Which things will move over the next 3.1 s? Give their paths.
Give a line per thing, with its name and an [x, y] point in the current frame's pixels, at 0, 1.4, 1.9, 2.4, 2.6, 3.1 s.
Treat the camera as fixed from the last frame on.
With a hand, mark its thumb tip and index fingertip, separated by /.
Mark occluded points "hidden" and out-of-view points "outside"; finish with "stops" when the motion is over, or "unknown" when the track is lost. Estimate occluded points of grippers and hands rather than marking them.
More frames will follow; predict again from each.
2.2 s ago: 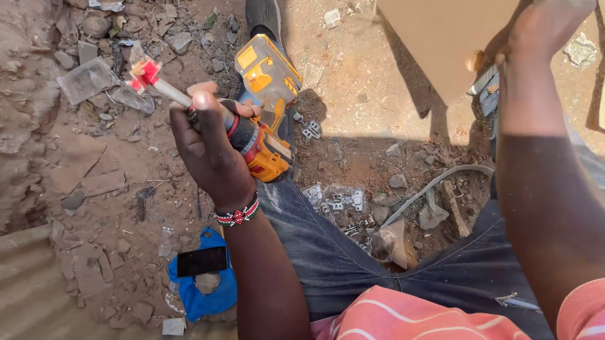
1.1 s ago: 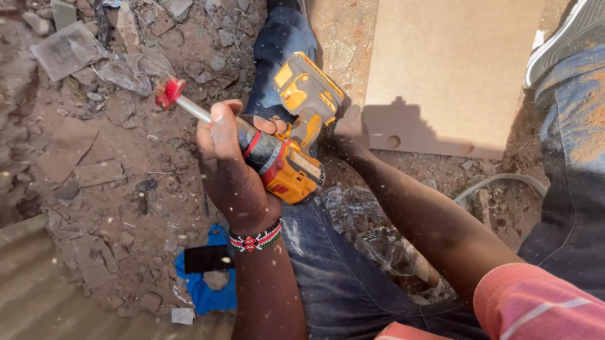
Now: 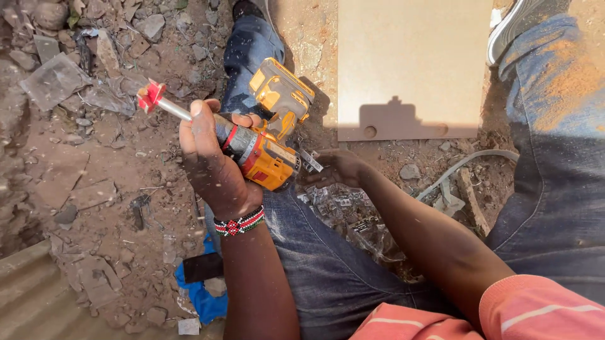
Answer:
yellow cordless drill with red bit: [262, 158] [284, 149] [284, 158] [280, 156] [286, 158] [290, 152]
light brown wooden panel: [412, 68] [412, 68] [412, 68] [412, 68] [412, 68] [421, 54]
metal cabinet hinge: [311, 161] [365, 137] [366, 143] [337, 168] stops
left hand: [197, 111]/[213, 105] [235, 97]/[246, 96] [232, 102]/[244, 102] [228, 94]/[240, 100] [235, 95]/[247, 101] [245, 93]/[255, 101]
right hand: [319, 158]/[313, 155] [368, 143]/[356, 153] [364, 152]/[362, 151] [384, 132]/[381, 139] [395, 123]/[391, 137] [401, 113]/[393, 129]

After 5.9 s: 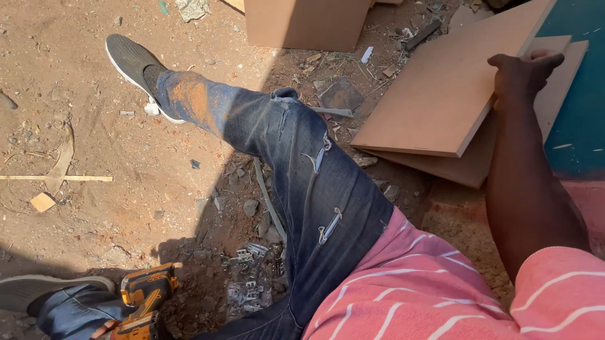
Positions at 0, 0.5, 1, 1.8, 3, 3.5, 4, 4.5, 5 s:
yellow cordless drill with red bit: hidden outside outside outside [216, 238] [206, 250] [213, 242] [207, 251] [207, 251]
light brown wooden panel: [454, 80] [381, 132] [381, 132] hidden hidden hidden hidden hidden hidden
light brown wooden panel: [304, 23] [304, 23] [288, 16] [201, 180] [157, 207] stops

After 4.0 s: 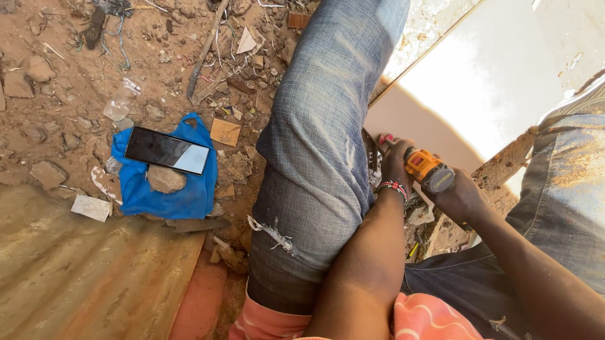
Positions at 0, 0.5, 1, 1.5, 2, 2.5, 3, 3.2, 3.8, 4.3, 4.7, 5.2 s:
yellow cordless drill with red bit: [426, 168] [426, 166] [427, 166] [425, 165] [488, 187] [477, 191] [462, 197] [460, 187] [454, 179] [451, 192] [453, 209] [439, 209]
left hand: [412, 143]/[404, 145] [412, 143]/[403, 143] [413, 142]/[404, 143] [411, 143]/[404, 144] [435, 142]/[427, 149] [426, 139]/[422, 143] [434, 162]/[432, 169] [424, 157]/[426, 163] [415, 157]/[417, 159] [425, 158]/[422, 167] [427, 172]/[425, 177] [427, 167]/[424, 175]
right hand: [428, 201]/[433, 190] [423, 187]/[431, 190] [423, 184]/[429, 185] [423, 189]/[430, 186] [414, 182]/[416, 177] [409, 166]/[413, 169] [409, 177]/[403, 176] [410, 167]/[412, 170] [403, 158]/[407, 171] [401, 158]/[406, 175] [408, 186]/[405, 190] [396, 180]/[393, 188]

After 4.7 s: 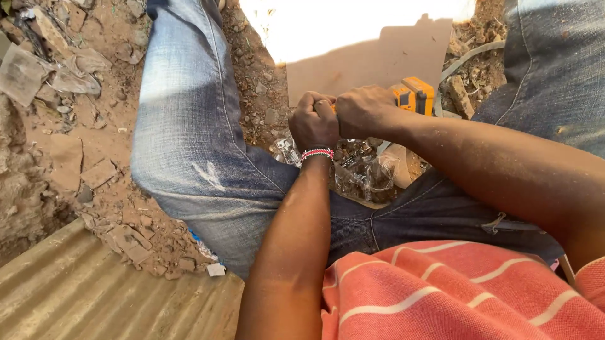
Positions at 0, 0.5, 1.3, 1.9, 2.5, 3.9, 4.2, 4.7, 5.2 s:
yellow cordless drill with red bit: [410, 98] [399, 112] [386, 84] [391, 143] [388, 147] [356, 185] [345, 184] [349, 183] [376, 46]
left hand: [321, 108]/[330, 111] [314, 106]/[324, 111] [296, 100]/[308, 101] [321, 111]/[328, 115] [313, 110]/[325, 113] [319, 103]/[328, 108] [321, 100]/[331, 105] [320, 100]/[330, 104] [288, 98]/[302, 92]
right hand: [348, 122]/[357, 123] [335, 126]/[350, 130] [324, 110]/[333, 112] [328, 137]/[341, 139] [326, 136]/[338, 141] [315, 135]/[320, 143] [309, 136]/[313, 144] [318, 138]/[319, 146] [322, 95]/[337, 94]

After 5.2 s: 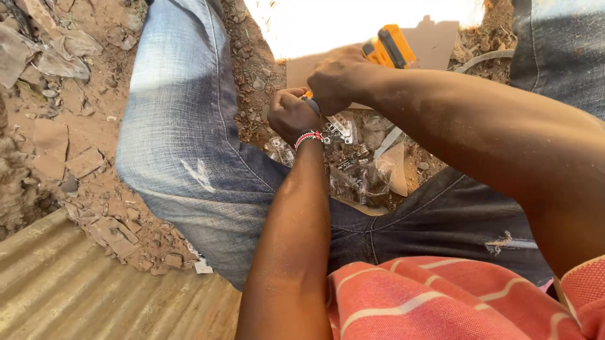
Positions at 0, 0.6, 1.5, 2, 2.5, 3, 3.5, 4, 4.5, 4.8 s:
yellow cordless drill with red bit: [386, 51] [382, 168] [363, 191] [364, 194] [387, 173] [369, 183] [355, 194] [364, 191] [370, 110] [537, 65]
light brown wooden panel: [364, 30] [364, 30] [364, 30] [364, 30] [364, 30] [364, 30] [364, 30] [364, 30] [364, 30] [373, 49]
left hand: [289, 100]/[304, 95] [316, 101]/[327, 105] [331, 107]/[342, 109] [329, 110]/[338, 112] [323, 107]/[336, 108] [315, 105]/[331, 106] [325, 109]/[335, 113] [325, 104]/[338, 105] [270, 73]/[271, 67] [387, 114]/[391, 131]
right hand: [326, 98]/[341, 98] [324, 135]/[340, 142] [323, 143]/[331, 151] [326, 140]/[328, 149] [330, 137]/[337, 136] [320, 145]/[331, 149] [324, 147]/[326, 154] [322, 150]/[331, 149] [372, 145]/[366, 135] [476, 93]/[479, 82]

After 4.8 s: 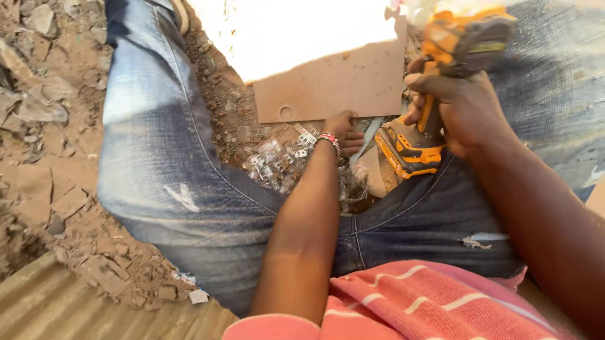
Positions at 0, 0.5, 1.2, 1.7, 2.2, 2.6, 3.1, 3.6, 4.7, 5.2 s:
yellow cordless drill with red bit: [458, 47] [446, 27] [352, 63] [323, 75] [319, 73] [336, 76] [322, 110] [322, 94] [346, 66] [345, 74]
light brown wooden panel: [326, 52] [313, 42] [301, 24] [279, 21] stops
left hand: [351, 113]/[359, 129] [319, 100]/[319, 112] [326, 96]/[333, 94] [285, 106]/[289, 109] [282, 72]/[299, 72] [269, 87]/[270, 81] [259, 94]/[245, 90] [279, 85]/[291, 82] [327, 52]/[346, 53] [319, 65]/[344, 63]
right hand: [411, 80]/[413, 69] [409, 68]/[410, 62] [348, 97]/[359, 108] [332, 105]/[348, 110] [322, 106]/[338, 110] [338, 114]/[334, 98] [337, 130]/[332, 110] [331, 119]/[336, 113] [332, 110]/[340, 110] [339, 111]/[348, 109]

